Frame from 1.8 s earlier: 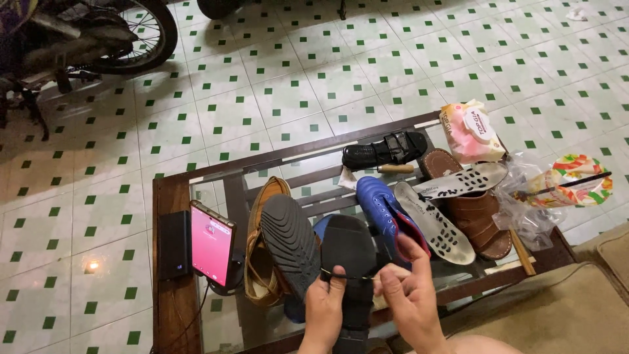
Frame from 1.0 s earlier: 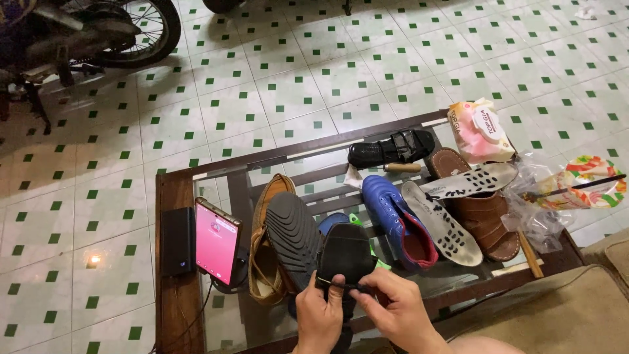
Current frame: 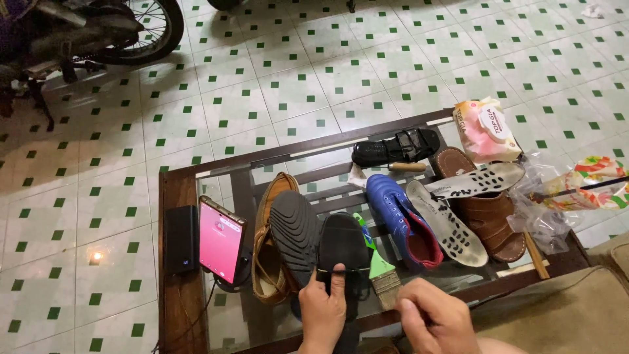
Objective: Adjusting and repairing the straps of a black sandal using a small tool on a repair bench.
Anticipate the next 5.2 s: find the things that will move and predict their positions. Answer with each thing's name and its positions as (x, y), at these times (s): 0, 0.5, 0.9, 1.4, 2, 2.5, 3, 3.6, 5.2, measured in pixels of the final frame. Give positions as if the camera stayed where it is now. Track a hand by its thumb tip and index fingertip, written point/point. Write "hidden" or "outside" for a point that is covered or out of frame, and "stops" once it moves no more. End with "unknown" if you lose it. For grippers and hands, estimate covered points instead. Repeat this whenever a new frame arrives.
black strapped sandal: (344, 275) (342, 276) (338, 275) (309, 269) (339, 274) (358, 267) (357, 262) stops
left hand: (340, 267)/(335, 272) (336, 267)/(336, 276) (333, 262)/(334, 268) (301, 262)/(301, 293) (332, 262)/(323, 264) (355, 281)/(346, 263) (385, 331)/(387, 316) (379, 325)/(391, 306) unknown
right hand: (401, 298)/(398, 311) (373, 318)/(388, 325) (415, 311)/(409, 303) (398, 255)/(383, 252) (398, 251)/(389, 245) (391, 296)/(385, 296) outside (381, 349)/outside unknown

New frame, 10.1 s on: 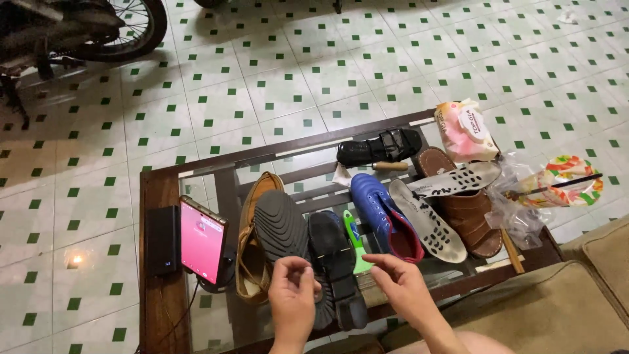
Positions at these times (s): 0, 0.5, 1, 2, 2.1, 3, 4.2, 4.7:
black strapped sandal: (337, 268) (337, 268) (338, 273) (346, 274) (348, 274) (345, 283) (334, 286) (325, 287)
thin needle-like pick tool: hidden hidden (342, 251) (349, 253) (349, 256) (342, 283) (349, 275) (354, 274)
left hand: (308, 270)/(307, 268) (326, 260)/(323, 258) (332, 253)/(323, 268) (339, 262)/(340, 251) (339, 267)/(343, 256) (347, 290)/(335, 285) (340, 286)/(324, 263) (324, 279)/(325, 282)
right hand: (372, 269)/(361, 261) (366, 265)/(358, 261) (348, 262)/(344, 247) (354, 252)/(354, 258) (356, 254)/(356, 261) (348, 278)/(354, 285) (345, 276)/(351, 281) (349, 273)/(352, 279)

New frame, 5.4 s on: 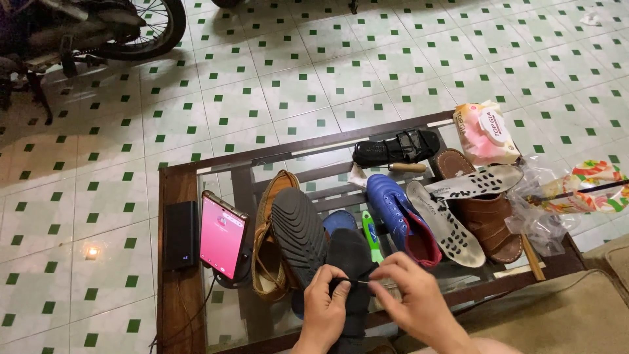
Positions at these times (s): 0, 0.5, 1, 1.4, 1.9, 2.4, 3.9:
black strapped sandal: (352, 290) (353, 290) (355, 290) (330, 282) (344, 287) (350, 288) (352, 293)
left hand: (346, 279)/(346, 282) (349, 280)/(349, 283) (349, 277)/(353, 282) (320, 266)/(323, 266) (338, 275)/(340, 279) (346, 285)/(351, 285) (355, 289)/(354, 289)
right hand: (370, 283)/(371, 280) (356, 289)/(363, 290) (371, 283)/(372, 279) (411, 275)/(415, 276) (348, 294)/(349, 272) (360, 293)/(365, 295) (373, 289)/(379, 297)

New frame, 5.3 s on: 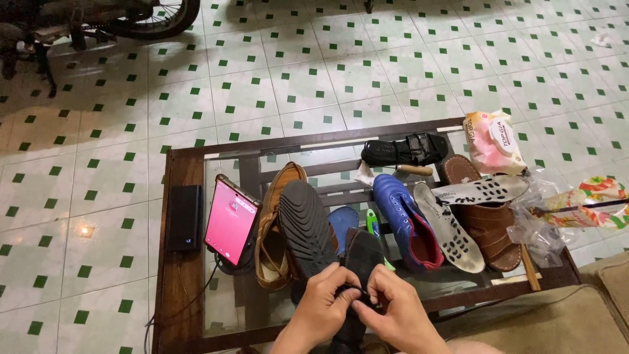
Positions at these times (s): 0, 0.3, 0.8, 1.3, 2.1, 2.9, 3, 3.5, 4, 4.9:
black strapped sandal: (358, 288) (360, 291) (338, 293) (336, 300) (337, 283) (351, 285) (352, 284) (360, 296) (356, 294) (353, 287)
thin needle-like pick tool: hidden (361, 287) hidden hidden hidden hidden hidden (363, 292) (377, 302) (348, 281)
left hand: (355, 289)/(356, 293) (357, 287)/(359, 291) (334, 280)/(338, 281) (330, 283)/(335, 283) (334, 278)/(333, 281) (345, 284)/(346, 288) (346, 284)/(349, 288) (351, 292)/(353, 292) (346, 289)/(353, 290) (345, 294)/(354, 264)
right hand: (356, 300)/(379, 303) (362, 297)/(368, 285) (349, 287)/(348, 282) (402, 268)/(401, 259) (344, 285)/(345, 275) (349, 295)/(365, 298) (354, 295)/(368, 296) (372, 294)/(370, 291) (388, 305)/(411, 318) (356, 287)/(355, 276)

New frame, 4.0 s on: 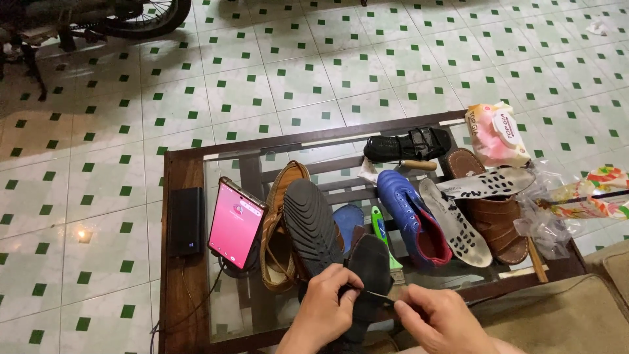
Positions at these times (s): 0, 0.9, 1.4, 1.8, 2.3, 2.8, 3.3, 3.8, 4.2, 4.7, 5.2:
black strapped sandal: (365, 294) (362, 287) (360, 289) (362, 291) (365, 295) (367, 299) (373, 306) (376, 306) (377, 308) (380, 308) (390, 294)
thin needle-like pick tool: (386, 301) (356, 281) (355, 286) (361, 288) (362, 292) (367, 299) (372, 305) (369, 302) (371, 302) (378, 297) (388, 271)
left hand: (355, 290)/(361, 290) (354, 295)/(361, 264) (352, 293)/(359, 265) (355, 297)/(364, 272) (357, 299)/(370, 273) (360, 300)/(359, 298) (358, 315)/(358, 311) (363, 303)/(355, 306) (383, 337)/(357, 306) (365, 353)/(371, 302) (339, 320)/(367, 276)
right hand: (397, 304)/(421, 317) (364, 287)/(363, 276) (374, 288)/(372, 296) (365, 303)/(367, 279) (381, 302)/(381, 307) (369, 291)/(398, 308) (370, 289)/(388, 299) (372, 305)/(380, 314) (375, 296)/(382, 316) (383, 307)/(383, 302) (398, 282)/(395, 277)

